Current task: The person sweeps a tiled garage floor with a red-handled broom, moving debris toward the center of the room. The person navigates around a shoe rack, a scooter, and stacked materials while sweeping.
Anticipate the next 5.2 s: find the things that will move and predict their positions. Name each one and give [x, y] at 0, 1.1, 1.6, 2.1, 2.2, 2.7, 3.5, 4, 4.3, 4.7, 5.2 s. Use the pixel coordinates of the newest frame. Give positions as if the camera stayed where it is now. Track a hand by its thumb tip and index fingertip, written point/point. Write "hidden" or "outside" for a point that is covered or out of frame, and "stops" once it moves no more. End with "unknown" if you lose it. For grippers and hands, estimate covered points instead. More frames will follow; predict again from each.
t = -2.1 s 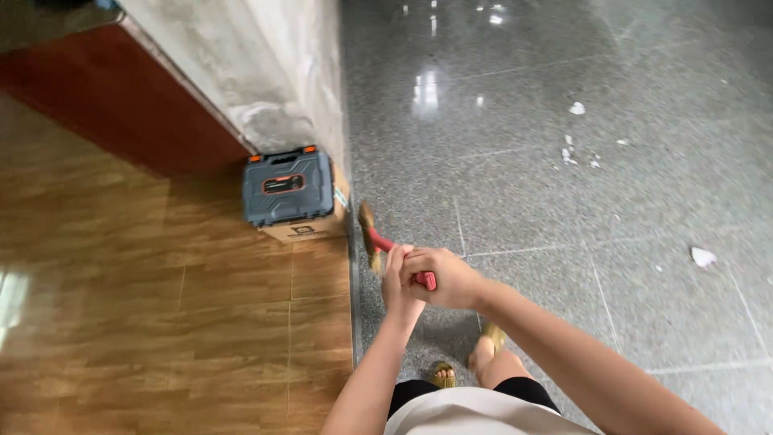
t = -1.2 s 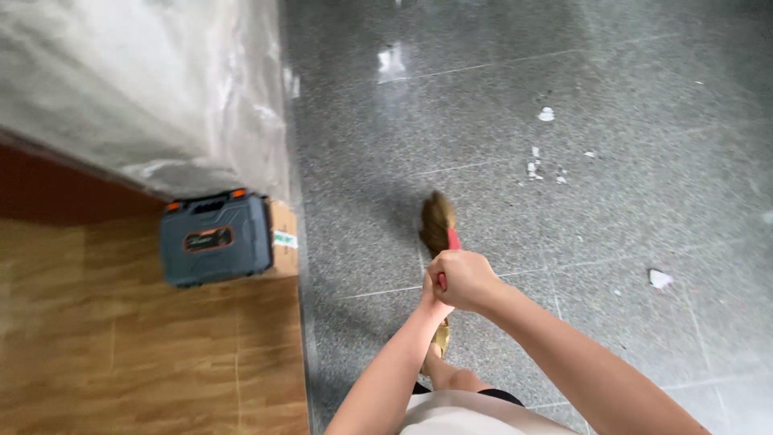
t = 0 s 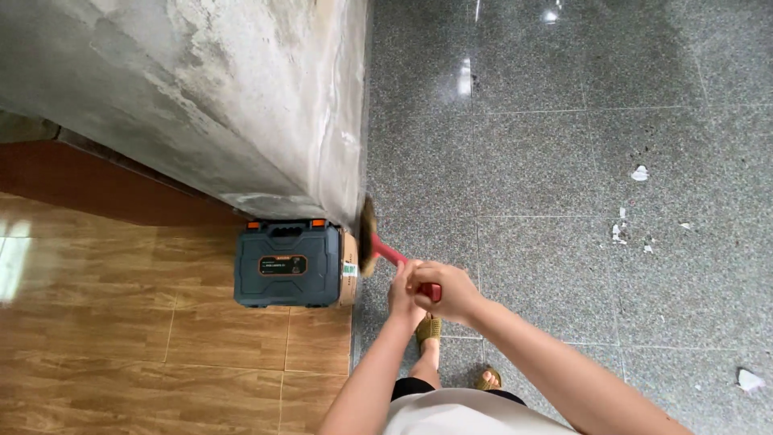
red-handled broom: [384, 250] [526, 216] [374, 203] [457, 169] [489, 161] [583, 127] [388, 117] [450, 85] [511, 83] [464, 46] [397, 61]
left hand: [410, 263]/[425, 270] [493, 240]/[504, 245] [424, 238]/[424, 235] [482, 204]/[484, 200] [502, 204]/[505, 197] [525, 155]/[537, 160] [420, 152]/[419, 145] [463, 113]/[456, 112] [470, 116]/[478, 122] [466, 94]/[478, 92] [405, 95]/[423, 98]
right hand: [417, 301]/[416, 297] [487, 256]/[494, 254] [411, 251]/[410, 245] [469, 207]/[467, 205] [494, 199]/[493, 198] [529, 162]/[532, 157] [414, 130]/[409, 126] [454, 116]/[452, 115] [478, 116]/[479, 113] [451, 84]/[451, 73] [422, 79]/[421, 73]

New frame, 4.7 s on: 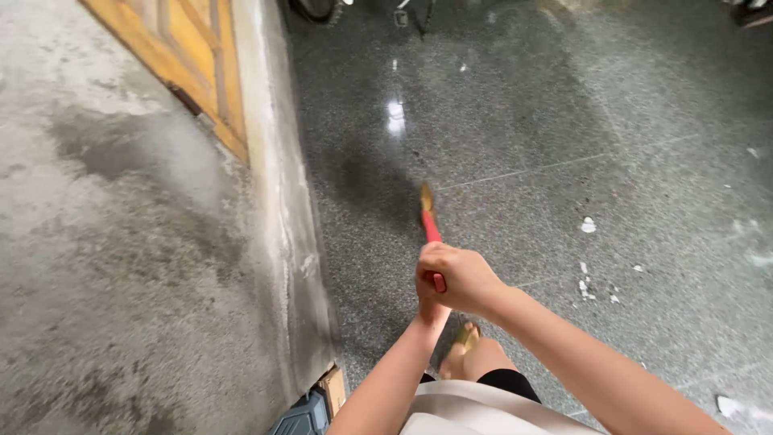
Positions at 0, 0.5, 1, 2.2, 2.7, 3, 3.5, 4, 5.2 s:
red-handled broom: [431, 227] [352, 228] [448, 159] [343, 95] [376, 102] [455, 92] [457, 53] [322, 65] [525, 11]
left hand: [442, 269]/[453, 265] [364, 244]/[384, 246] [439, 185]/[450, 188] [390, 130]/[382, 122] [419, 127]/[416, 125] [451, 117]/[448, 120] [440, 94]/[426, 87] [353, 87]/[349, 88] [494, 20]/[493, 25]
right hand: [431, 290]/[429, 280] [392, 271]/[389, 264] [459, 196]/[460, 194] [379, 112]/[377, 106] [406, 102]/[405, 102] [443, 105]/[444, 107] [421, 63]/[425, 64] [355, 80]/[351, 72] [491, 26]/[490, 30]

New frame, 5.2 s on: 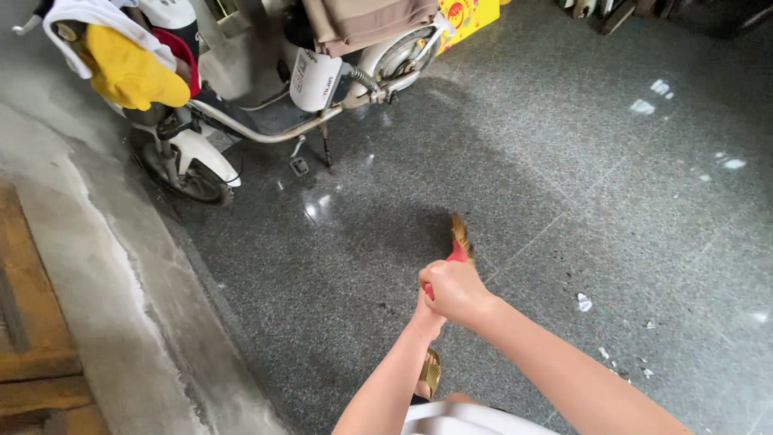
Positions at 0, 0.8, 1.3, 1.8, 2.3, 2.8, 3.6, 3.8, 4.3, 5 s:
red-handled broom: [459, 253] [218, 302] [242, 274] [362, 198] [439, 193] [348, 166] [465, 147] [547, 159] [543, 126] [368, 62]
left hand: [426, 265]/[429, 276] [258, 286]/[272, 286] [289, 256]/[292, 261] [408, 239]/[400, 220] [435, 231]/[436, 215] [374, 189]/[374, 181] [503, 158]/[491, 155] [547, 167]/[539, 166] [540, 125]/[540, 155] [402, 50]/[412, 77]
right hand: [430, 293]/[431, 295] [271, 311]/[258, 303] [280, 269]/[274, 263] [382, 231]/[380, 228] [404, 222]/[403, 224] [362, 192]/[361, 188] [485, 184]/[481, 190] [525, 198]/[523, 196] [534, 143]/[535, 143] [405, 87]/[404, 83]

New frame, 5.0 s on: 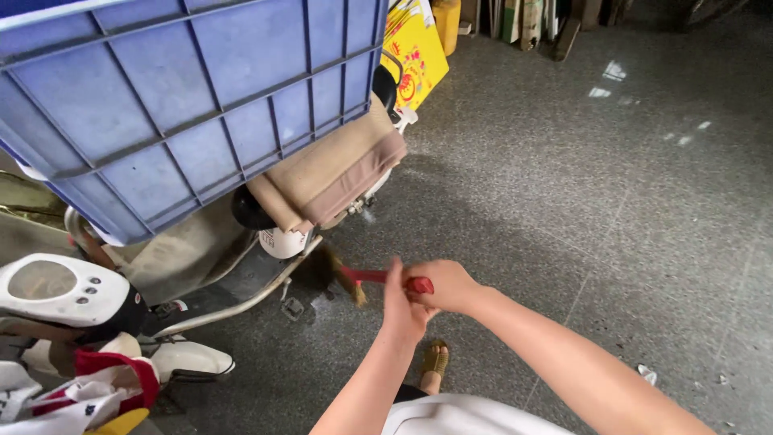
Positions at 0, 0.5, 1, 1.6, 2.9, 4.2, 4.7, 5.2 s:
red-handled broom: [360, 275] [451, 231] [622, 289] [585, 277] outside outside [749, 204] [536, 173]
left hand: [398, 255]/[417, 272] [492, 250]/[489, 252] [584, 294]/[583, 301] [605, 331]/[601, 316] outside outside [756, 252]/[755, 242] [578, 190]/[571, 187]
right hand: [416, 299]/[410, 287] [487, 273]/[482, 257] [577, 305]/[574, 300] [635, 318]/[643, 312] outside outside outside [600, 180]/[594, 179]

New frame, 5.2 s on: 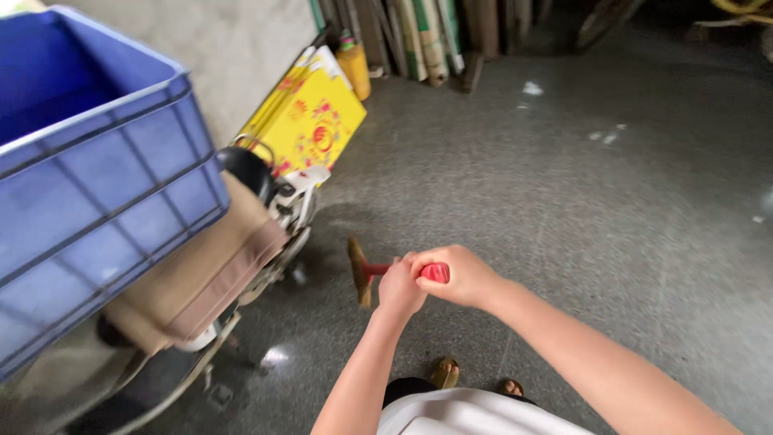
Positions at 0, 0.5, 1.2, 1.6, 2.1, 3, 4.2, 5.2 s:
red-handled broom: [372, 269] [446, 278] [599, 284] [446, 227] [401, 232] [690, 237] [411, 122] [613, 137]
left hand: [427, 274]/[425, 267] [480, 307]/[474, 297] [553, 311]/[557, 298] [470, 262]/[472, 246] [463, 251]/[429, 236] [681, 248]/[675, 244] [470, 123]/[432, 132] [616, 139]/[602, 149]
right hand: [418, 283]/[414, 281] [467, 304]/[467, 306] [549, 303]/[554, 305] [462, 268]/[467, 264] [428, 274]/[419, 259] [653, 256]/[645, 261] [442, 149]/[439, 144] [594, 162]/[593, 163]

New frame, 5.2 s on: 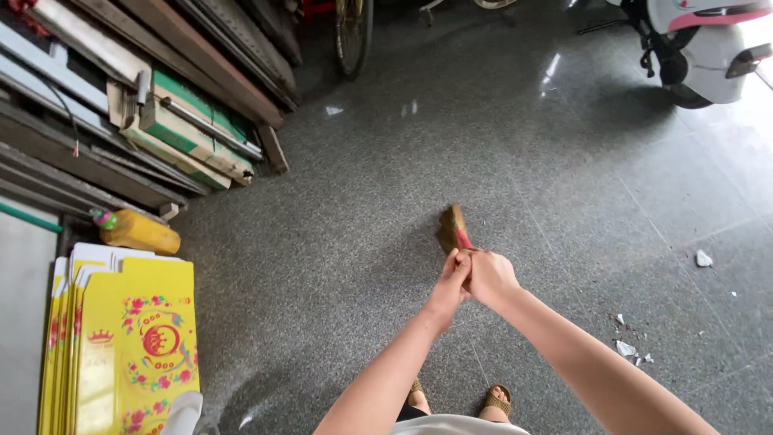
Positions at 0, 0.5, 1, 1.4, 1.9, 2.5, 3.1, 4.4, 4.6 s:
red-handled broom: [460, 238] [381, 247] [261, 325] [320, 270] [427, 194] [331, 190] [183, 261] [257, 165] [193, 185]
left hand: [469, 252]/[456, 247] [404, 267]/[379, 253] [330, 293]/[299, 295] [350, 257]/[349, 259] [434, 206]/[442, 206] [350, 206]/[340, 194] [242, 241]/[232, 242] [278, 181]/[278, 185] [247, 189]/[241, 184]
right hand: [463, 276]/[462, 272] [393, 293]/[390, 289] [319, 319]/[305, 314] [357, 285]/[354, 285] [436, 237]/[436, 233] [330, 197]/[333, 194] [209, 247]/[205, 243] [257, 184]/[257, 178] [215, 192]/[212, 187]

